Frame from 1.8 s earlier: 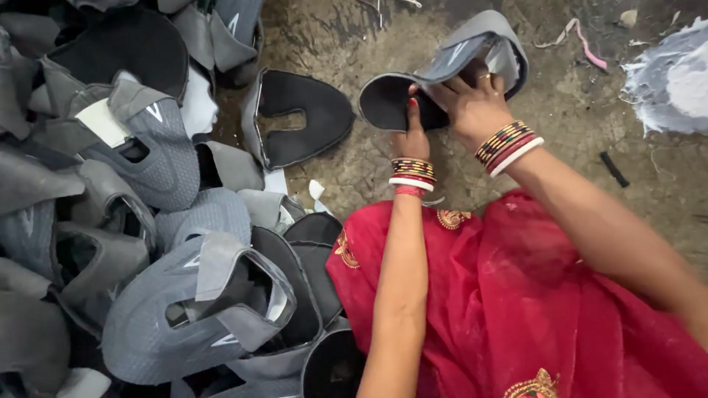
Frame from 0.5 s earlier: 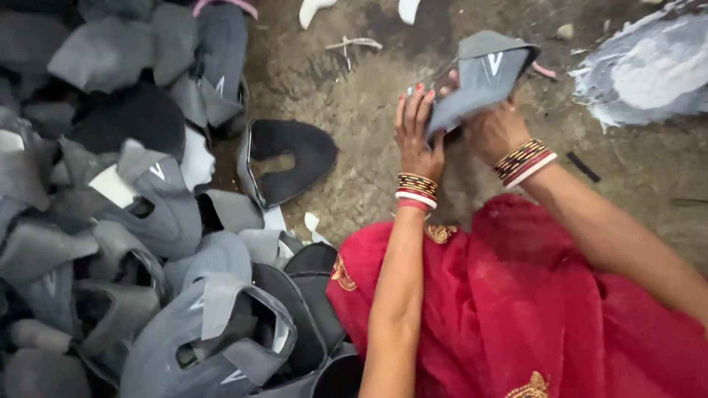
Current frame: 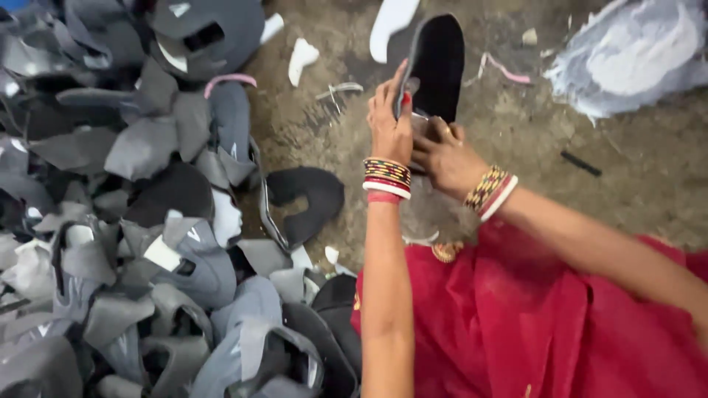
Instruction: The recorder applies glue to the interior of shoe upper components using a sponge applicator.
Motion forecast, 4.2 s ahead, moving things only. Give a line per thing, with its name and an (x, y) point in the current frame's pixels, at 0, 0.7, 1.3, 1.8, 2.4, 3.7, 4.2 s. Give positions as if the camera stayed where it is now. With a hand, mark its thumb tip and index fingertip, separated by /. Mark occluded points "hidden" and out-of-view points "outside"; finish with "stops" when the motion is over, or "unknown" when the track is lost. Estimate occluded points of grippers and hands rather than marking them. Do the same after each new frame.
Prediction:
sponge applicator block: (426, 133) (428, 94) (422, 144) (526, 54) (393, 87) (429, 97) (375, 106)
grey shoe upper with black lining: (431, 77) (433, 61) (409, 128) (395, 131) (384, 156) (390, 151) (378, 155)
left hand: (407, 95)/(400, 59) (419, 79)/(409, 54) (396, 139)/(363, 113) (362, 177)/(344, 173) (417, 184)/(392, 150) (405, 174)/(392, 158) (404, 175)/(391, 159)
right hand: (428, 168)/(405, 154) (429, 126)/(411, 111) (438, 176)/(401, 158) (567, 30)/(503, 12) (412, 79)/(381, 82) (437, 131)/(410, 104) (398, 145)/(364, 127)

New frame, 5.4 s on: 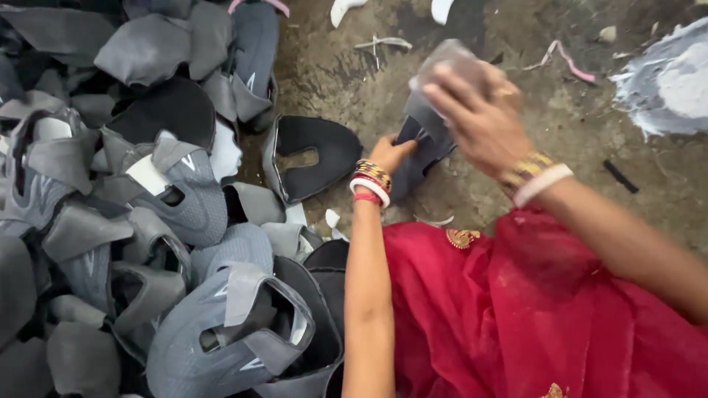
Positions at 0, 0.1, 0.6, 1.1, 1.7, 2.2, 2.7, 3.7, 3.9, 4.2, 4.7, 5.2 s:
sponge applicator block: (448, 73) (434, 67) (436, 95) (426, 40) (593, 92) (664, 82) outside (697, 80) (699, 88) (638, 88) (455, 114) (453, 112)
grey shoe upper with black lining: (423, 138) (425, 131) (434, 107) (427, 115) (427, 92) hidden hidden hidden hidden hidden hidden hidden
grey shoe upper with black lining: (313, 157) (313, 157) (313, 157) (313, 157) (313, 157) (313, 157) (356, 135) (449, 66) (458, 70) (489, 42) (461, 82) (465, 90)
left hand: (414, 145)/(412, 141) (416, 143)/(399, 116) (409, 149)/(410, 126) (415, 151)/(410, 126) (416, 121)/(399, 119) (515, 93)/(517, 68) (314, 135)/(300, 124) (449, 79)/(416, 72) (448, 74)/(429, 68) (437, 80)/(453, 45) (439, 106)/(430, 88) (441, 126)/(443, 98)
right hand: (450, 120)/(429, 92) (437, 103)/(411, 81) (453, 140)/(420, 116) (440, 83)/(415, 62) (601, 102)/(606, 63) unknown

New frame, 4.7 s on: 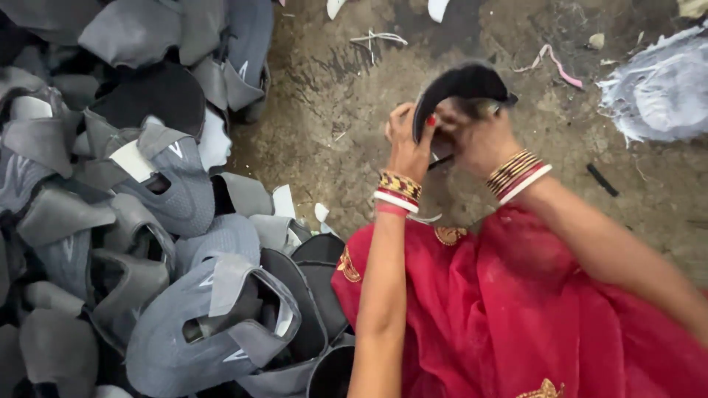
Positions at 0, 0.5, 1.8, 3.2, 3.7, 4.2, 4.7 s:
sponge applicator block: (451, 127) (450, 125) (444, 124) (463, 130) (459, 112) (467, 87) (481, 76)
grey shoe upper with black lining: (459, 97) (462, 103) (411, 114) (542, 57) (539, 32) (522, 21) (526, 14)
left hand: (436, 119)/(428, 101) (438, 139)/(441, 112) (404, 139)/(398, 129) (458, 86)/(468, 54) (458, 71)/(469, 44) (468, 57)/(473, 30) (473, 63)/(468, 30)
right hand: (463, 142)/(441, 115) (446, 145)/(435, 126) (450, 166)/(422, 137) (460, 171)/(438, 146) (474, 152)/(439, 126) (456, 125)/(440, 103) (465, 120)/(455, 91)

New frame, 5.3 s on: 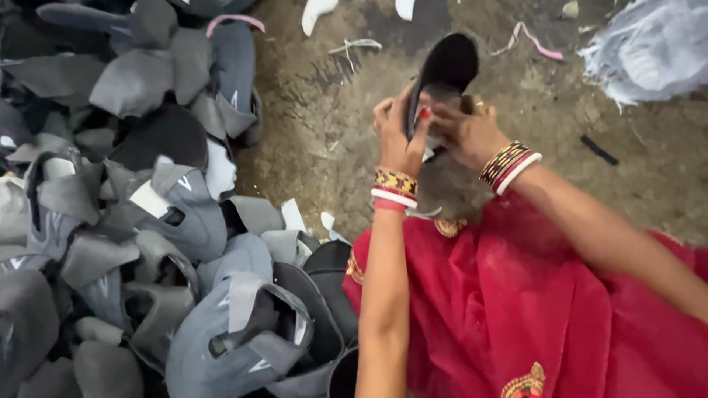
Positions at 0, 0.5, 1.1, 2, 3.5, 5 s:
sponge applicator block: (442, 108) (597, 82) (420, 23) (442, 62) (573, 26) (424, 24)
grey shoe upper with black lining: (442, 80) (429, 77) (417, 113) (421, 107) (418, 77) (431, 98)
left hand: (427, 114)/(412, 86) (386, 130)/(375, 109) (376, 168)/(376, 130) (463, 138)/(438, 100) (411, 109)/(403, 95) (421, 140)/(412, 115)
right hand: (442, 144)/(425, 127) (638, 93)/(620, 36) outside (463, 96)/(427, 83) (582, 39)/outside (443, 59)/(412, 40)

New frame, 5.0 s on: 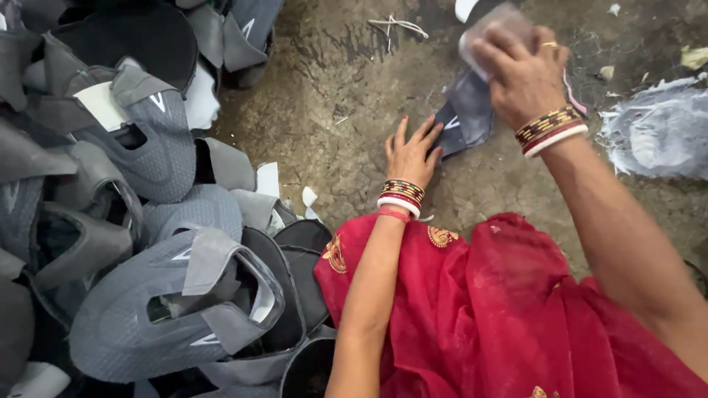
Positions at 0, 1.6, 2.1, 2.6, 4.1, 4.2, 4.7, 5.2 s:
sponge applicator block: (496, 40) hidden hidden outside (493, 117) (498, 119) (502, 129) (456, 109)
grey shoe upper with black lining: (246, 31) (250, 15) (214, 42) (400, 93) (501, 102) (495, 111) (509, 114) (431, 107)
grey shoe upper with white logo: hidden hidden (303, 83) (300, 109) stops
left hand: (439, 149)/(440, 122) (282, 60)/(236, 29) (210, 71)/(210, 67) (356, 105)/(367, 111) (472, 125)/(487, 93) (480, 139)/(489, 95) (474, 132)/(495, 110) (409, 135)/(401, 120)

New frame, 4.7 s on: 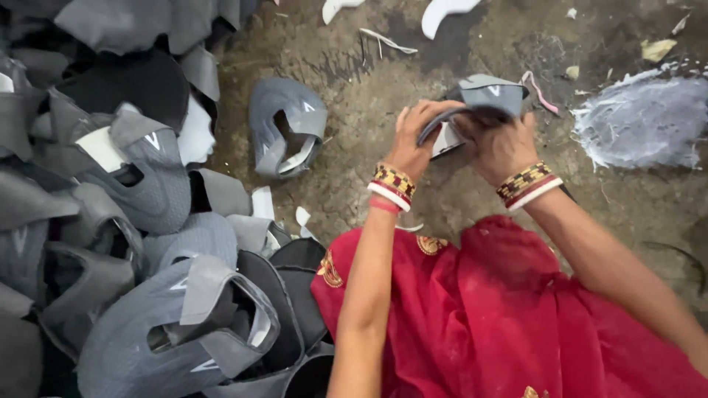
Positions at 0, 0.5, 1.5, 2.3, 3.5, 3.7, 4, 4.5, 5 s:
sponge applicator block: (473, 124) (430, 109) (404, 136) (432, 121) (454, 125) (451, 111) (467, 76) (482, 79) (441, 114)
grey shoe upper with black lining: (476, 108) (405, 109) (388, 121) (416, 114) (482, 74) (491, 56) (488, 38) (499, 40) (451, 92)
left hand: (445, 128)/(462, 106) (388, 137)/(379, 124) (369, 145)/(363, 140) (390, 146)/(379, 142) (444, 105)/(459, 65) (452, 79)/(467, 43) (465, 46)/(464, 24) (473, 50)/(474, 31) (429, 119)/(424, 99)
right hand: (468, 144)/(459, 121) (441, 140)/(417, 116) (409, 176)/(387, 150) (432, 160)/(409, 134) (436, 161)/(426, 135) (448, 154)/(425, 130) (458, 120)/(438, 98) (465, 116)/(452, 92) (448, 151)/(426, 125)

